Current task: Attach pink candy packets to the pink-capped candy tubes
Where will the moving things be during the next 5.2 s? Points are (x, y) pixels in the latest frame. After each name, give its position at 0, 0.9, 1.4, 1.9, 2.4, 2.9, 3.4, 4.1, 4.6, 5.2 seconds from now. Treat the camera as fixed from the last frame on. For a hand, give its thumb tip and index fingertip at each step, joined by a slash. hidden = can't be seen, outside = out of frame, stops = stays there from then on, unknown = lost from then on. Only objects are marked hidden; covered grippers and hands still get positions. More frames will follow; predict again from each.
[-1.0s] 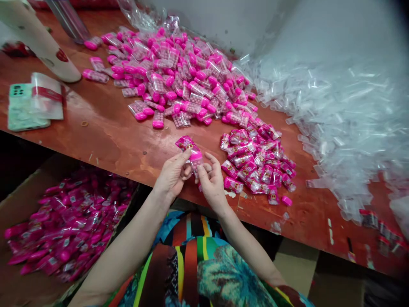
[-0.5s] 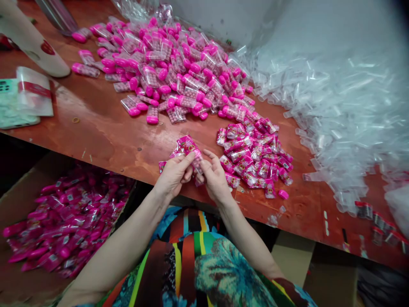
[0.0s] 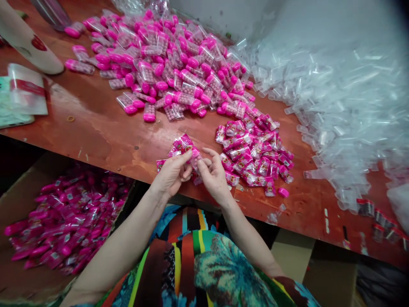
pink-capped candy tube: (196, 165) (201, 169) (216, 167) (229, 164) (242, 162) hidden hidden hidden hidden hidden
pink candy packet: (186, 145) (194, 152) (197, 156) (200, 163) (198, 171) (196, 174) (193, 177) stops
pink candy packet: hidden (182, 147) (182, 147) (182, 147) (182, 147) (181, 145) (177, 145) (168, 138) (126, 143) (137, 152)
pink-capped candy tube: (174, 111) (174, 111) (174, 111) (174, 111) (174, 111) (174, 111) (174, 111) (174, 111) (150, 117) (169, 144)
left hand: (196, 152)/(196, 163) (203, 154)/(197, 168) (207, 162)/(202, 177) (211, 168)/(208, 183) (203, 178)/(204, 190) (188, 169)/(192, 177) (181, 150)/(181, 154) (174, 145)/(174, 151) (136, 146)/(133, 156) (144, 151)/(138, 156)
right hand: (198, 161)/(201, 152) (201, 161)/(205, 154) (204, 168)/(206, 160) (208, 173)/(212, 168) (239, 169)/(239, 157) (181, 150)/(182, 142) (183, 150)/(179, 141) (177, 145)/(176, 137) (149, 115)/(139, 110) (161, 147)/(169, 146)

